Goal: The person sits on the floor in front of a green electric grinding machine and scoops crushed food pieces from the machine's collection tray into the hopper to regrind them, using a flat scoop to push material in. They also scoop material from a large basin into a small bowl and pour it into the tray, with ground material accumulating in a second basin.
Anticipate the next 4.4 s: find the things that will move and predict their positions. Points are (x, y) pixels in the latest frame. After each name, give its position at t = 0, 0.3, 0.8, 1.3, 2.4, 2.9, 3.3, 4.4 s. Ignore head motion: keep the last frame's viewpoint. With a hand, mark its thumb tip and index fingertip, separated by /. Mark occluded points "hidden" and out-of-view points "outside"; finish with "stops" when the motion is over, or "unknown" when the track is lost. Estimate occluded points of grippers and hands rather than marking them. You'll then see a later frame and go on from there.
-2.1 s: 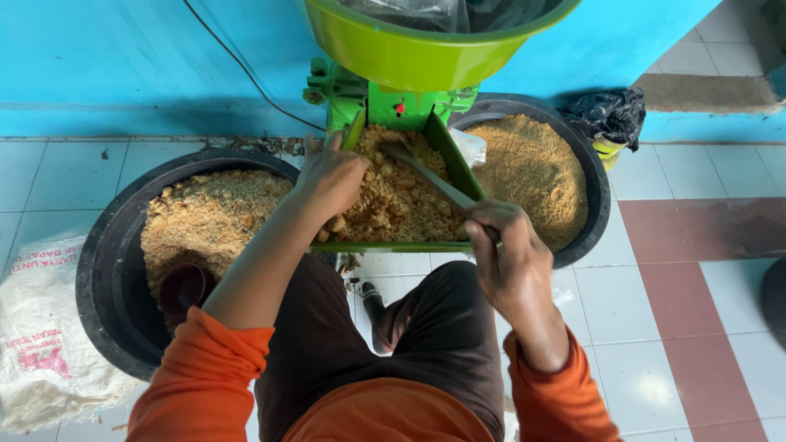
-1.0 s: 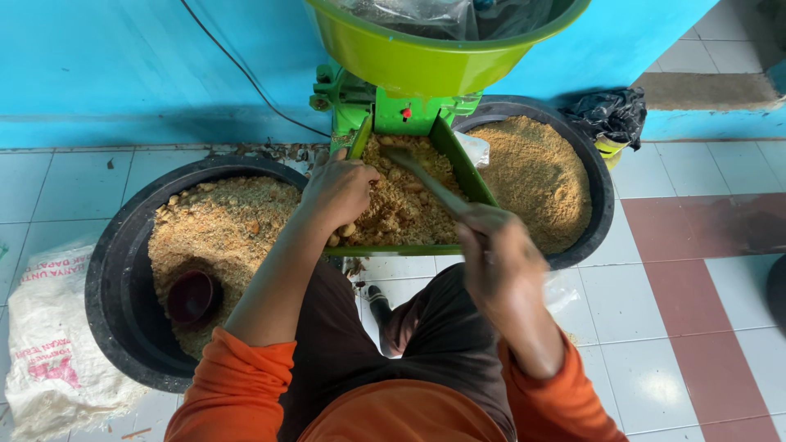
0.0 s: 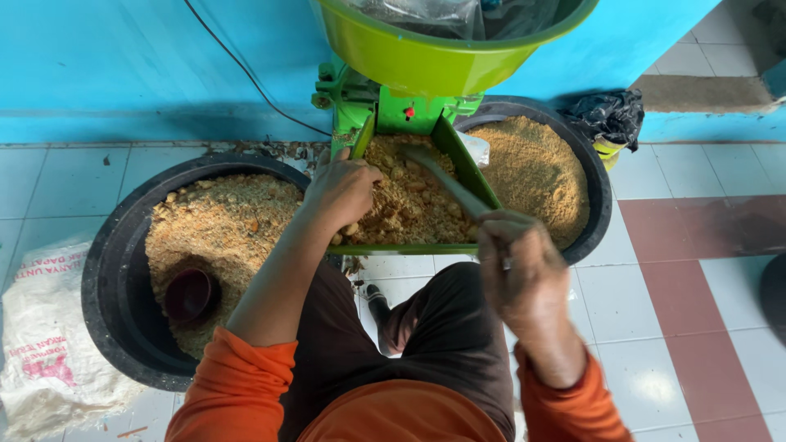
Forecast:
long flat wooden spatula: (454, 188) (454, 179) (452, 188) (430, 191) (489, 190) (485, 203) (452, 190) (448, 193)
left hand: (359, 189)/(378, 177) (360, 188)/(379, 176) (366, 185)/(381, 176) (363, 187)/(380, 177) (377, 156)/(373, 162) (358, 187)/(372, 187) (395, 199)/(390, 187) (396, 203)/(394, 189)
right hand: (480, 231)/(491, 228) (468, 209)/(477, 208) (477, 224)/(487, 220) (438, 223)/(446, 218) (520, 222)/(538, 219) (501, 242)/(521, 237) (463, 227)/(469, 220) (479, 233)/(484, 221)

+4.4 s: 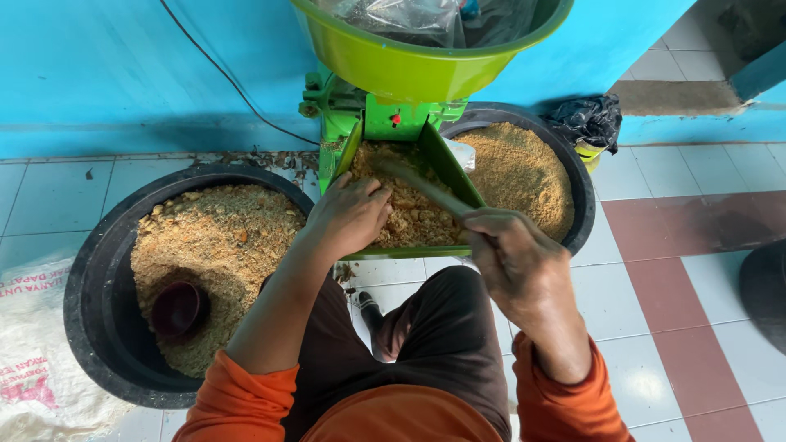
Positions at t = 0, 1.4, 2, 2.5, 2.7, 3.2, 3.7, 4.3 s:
long flat wooden spatula: (437, 196) (433, 187) (424, 179) (430, 176) (439, 182) (435, 178) (458, 188) (491, 199)
left hand: (386, 208)/(384, 195) (384, 209)/(382, 192) (384, 210)/(381, 196) (385, 210)/(384, 190) (386, 210)/(385, 191) (383, 211)/(383, 197) (392, 210)/(390, 196) (401, 213)/(395, 206)
right hand: (469, 234)/(473, 223) (440, 225)/(441, 218) (432, 209)/(430, 197) (439, 204)/(441, 193) (466, 215)/(472, 207) (458, 200)/(466, 191) (493, 214)/(502, 207) (527, 207)/(537, 204)

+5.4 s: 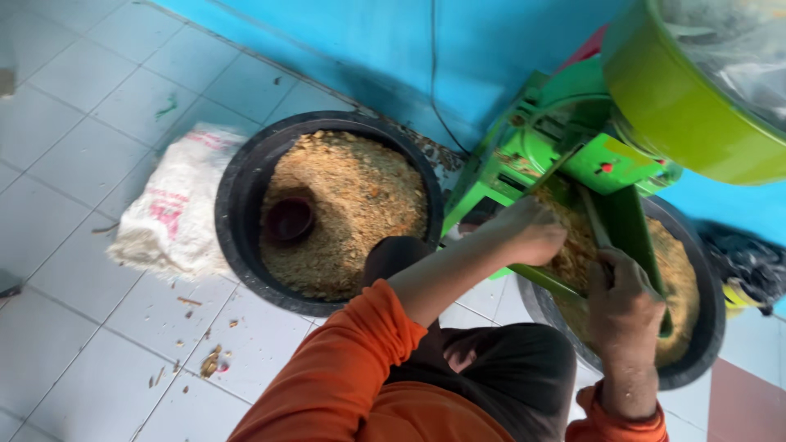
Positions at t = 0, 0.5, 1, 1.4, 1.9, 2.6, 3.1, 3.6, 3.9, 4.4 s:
long flat wooden spatula: (599, 231) (666, 284) (624, 258) (602, 241) (646, 270) (655, 301) (613, 258) (637, 263) (642, 294) (583, 246)
left hand: (544, 248)/(538, 246) (528, 250)/(526, 245) (527, 245)/(523, 237) (526, 245)/(522, 238) (523, 248)/(527, 237) (524, 244)/(526, 233) (524, 240)/(521, 231) (524, 236)/(516, 227) (513, 229)/(491, 234) (510, 229)/(493, 230)
right hand: (606, 262)/(607, 260) (713, 329)/(726, 329) (653, 305)/(665, 304) (608, 277)/(619, 276) (686, 323)/(693, 315) (705, 353)/(724, 351) (619, 300)/(629, 297) (669, 311)/(679, 308) (698, 351)/(718, 348) (585, 286)/(598, 286)

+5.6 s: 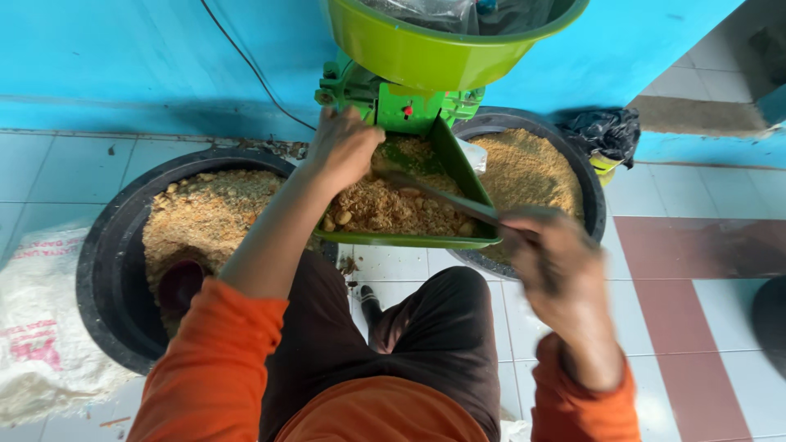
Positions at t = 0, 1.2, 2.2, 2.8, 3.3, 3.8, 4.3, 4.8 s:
long flat wooden spatula: (459, 203) (449, 192) (447, 201) (411, 192) (437, 173) (494, 197) (458, 188) (454, 175)
left hand: (357, 148)/(371, 149) (383, 190)/(365, 185) (367, 197)/(355, 204) (370, 196)/(355, 204) (375, 196)/(367, 191) (380, 198)/(376, 193) (379, 199)/(371, 194) (381, 198)/(372, 199)
right hand: (512, 234)/(516, 222) (472, 240)/(480, 236) (490, 222)/(502, 209) (420, 225)/(429, 217) (449, 204)/(454, 200) (551, 219)/(564, 207) (471, 217)/(477, 214) (483, 199)/(490, 193)

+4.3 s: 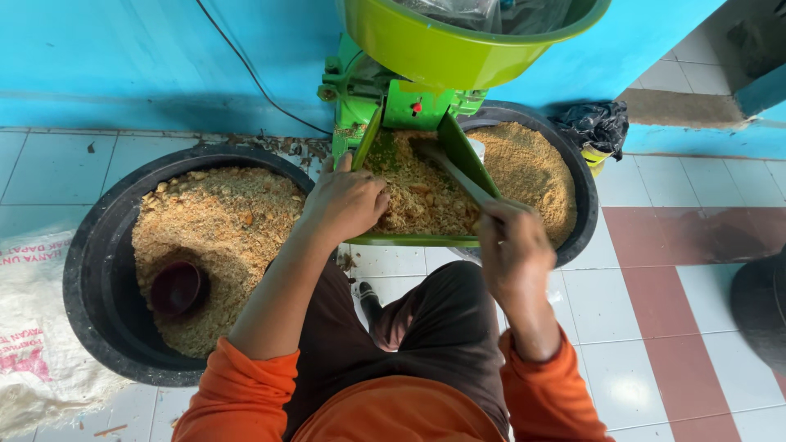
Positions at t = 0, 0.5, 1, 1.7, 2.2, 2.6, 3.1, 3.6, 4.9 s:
long flat wooden spatula: (469, 185) (465, 173) (472, 190) (448, 177) (541, 201) (510, 204) (459, 177) (490, 191) (479, 199)
left hand: (384, 196)/(374, 191) (386, 195)/(376, 196) (387, 193)/(376, 192) (390, 193)/(375, 193) (416, 222)/(407, 193) (401, 172)/(396, 186) (399, 180)/(392, 183) (389, 187)/(380, 191) (378, 193)/(376, 202)
right hand: (482, 214)/(489, 211) (495, 196)/(502, 190) (511, 216)/(524, 206) (463, 204)/(471, 200) (617, 226)/(627, 215) (564, 227)/(577, 215) (482, 210)/(486, 202) (540, 229)/(548, 225) (523, 229)/(529, 218)

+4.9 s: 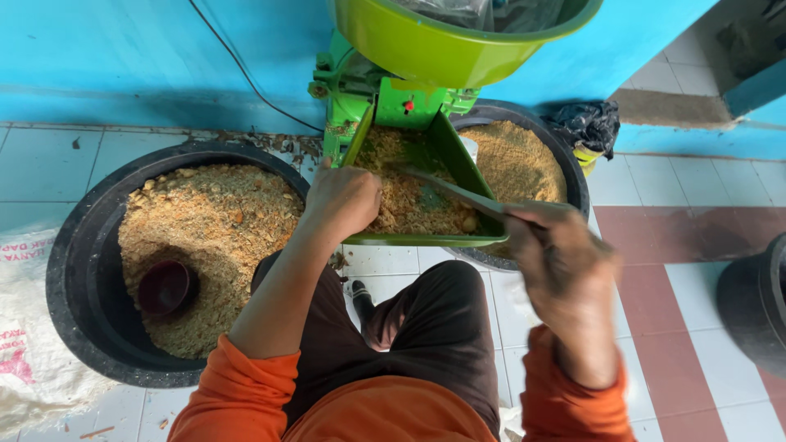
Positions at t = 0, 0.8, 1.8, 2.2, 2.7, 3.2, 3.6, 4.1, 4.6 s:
long flat wooden spatula: (472, 199) (423, 177) (444, 173) (441, 186) (477, 188) (463, 199) (468, 185) (449, 192) (430, 187)
left hand: (370, 192)/(368, 201) (368, 190)/(362, 207) (379, 199)/(369, 206) (379, 187)/(381, 187) (390, 207)/(381, 196) (387, 202)/(382, 190) (403, 193)/(396, 190) (394, 196)/(386, 186) (370, 195)/(364, 192)
right hand: (515, 229)/(521, 219) (432, 214)/(437, 208) (460, 209)/(468, 200) (465, 214)/(478, 210) (517, 220)/(531, 211) (520, 239)/(535, 228) (528, 226)/(537, 218) (483, 230)/(499, 226) (435, 230)/(452, 221)

